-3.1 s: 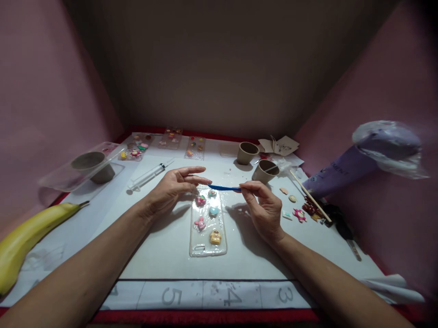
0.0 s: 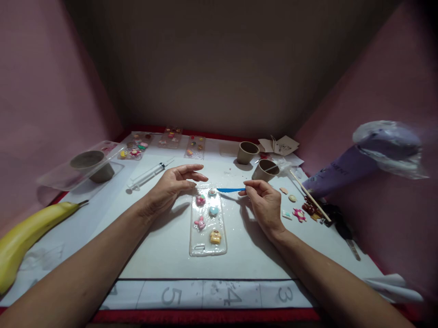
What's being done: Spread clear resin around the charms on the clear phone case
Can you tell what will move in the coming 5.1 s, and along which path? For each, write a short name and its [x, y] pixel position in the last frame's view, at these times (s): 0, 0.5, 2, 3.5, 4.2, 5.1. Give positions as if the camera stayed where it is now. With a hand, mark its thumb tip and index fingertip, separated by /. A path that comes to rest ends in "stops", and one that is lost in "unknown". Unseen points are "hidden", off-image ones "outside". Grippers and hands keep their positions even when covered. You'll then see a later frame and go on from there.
left hand: [198, 185]/[203, 167] [198, 186]/[203, 168] [197, 186]/[203, 168] [198, 185]/[203, 167] [195, 178]/[198, 163] [193, 174]/[194, 163]

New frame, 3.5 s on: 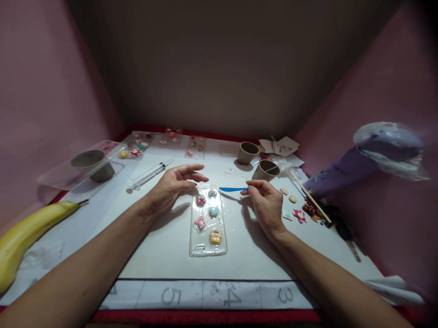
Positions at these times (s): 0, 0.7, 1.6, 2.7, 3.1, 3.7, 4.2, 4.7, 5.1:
left hand: [198, 185]/[204, 167] [196, 178]/[199, 163] [193, 174]/[195, 163] [166, 156]/[180, 156] [166, 156]/[182, 159] [168, 157]/[181, 161] [169, 158]/[177, 167] [171, 157]/[168, 176] [172, 157]/[168, 176]

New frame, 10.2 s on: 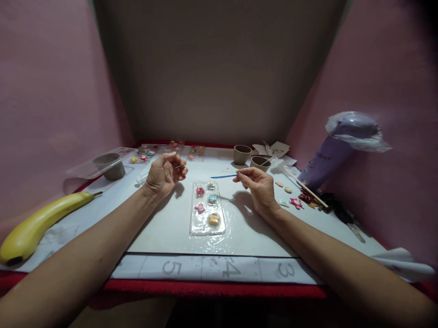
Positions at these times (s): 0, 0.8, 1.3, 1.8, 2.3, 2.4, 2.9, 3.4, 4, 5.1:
left hand: [176, 155]/[177, 161] [177, 152]/[181, 158] [178, 151]/[181, 159] [178, 152]/[182, 160] [179, 152]/[179, 161] [180, 152]/[176, 163] [180, 152]/[174, 164] [180, 173]/[178, 164] stops

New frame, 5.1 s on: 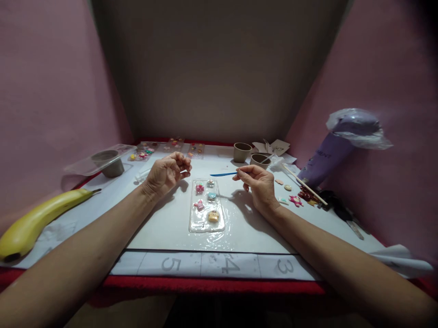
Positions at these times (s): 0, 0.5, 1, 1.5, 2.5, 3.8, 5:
blue plastic spatula: [229, 173] [229, 173] [226, 172] [225, 174] [224, 176] [232, 188] [226, 171]
left hand: [180, 171]/[180, 161] [180, 170]/[181, 161] [181, 169]/[184, 160] [183, 169]/[187, 161] [190, 156]/[191, 164] [193, 157]/[191, 164] [192, 161]/[193, 163]
right hand: [237, 170]/[237, 171] [238, 169]/[239, 171] [235, 173]/[236, 171] [233, 175]/[231, 174] [232, 177]/[230, 176] [236, 177]/[240, 181] [235, 171]/[235, 171]

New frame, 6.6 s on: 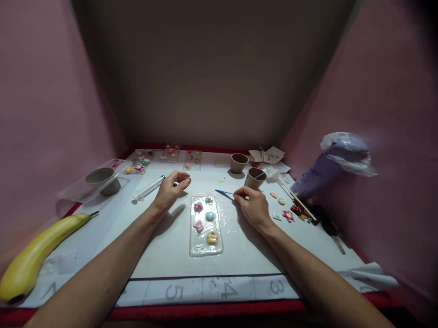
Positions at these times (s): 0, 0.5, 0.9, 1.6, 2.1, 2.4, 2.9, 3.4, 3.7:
blue plastic spatula: [230, 193] [228, 189] [216, 186] [221, 186] [223, 187] [228, 193] [227, 188] [234, 202] [237, 190]
right hand: [237, 195]/[234, 196] [239, 190]/[233, 192] [228, 183]/[218, 186] [233, 179]/[225, 186] [235, 180]/[228, 187] [242, 184]/[234, 192] [241, 186]/[233, 190] [250, 198]/[240, 201] [248, 191]/[242, 193]

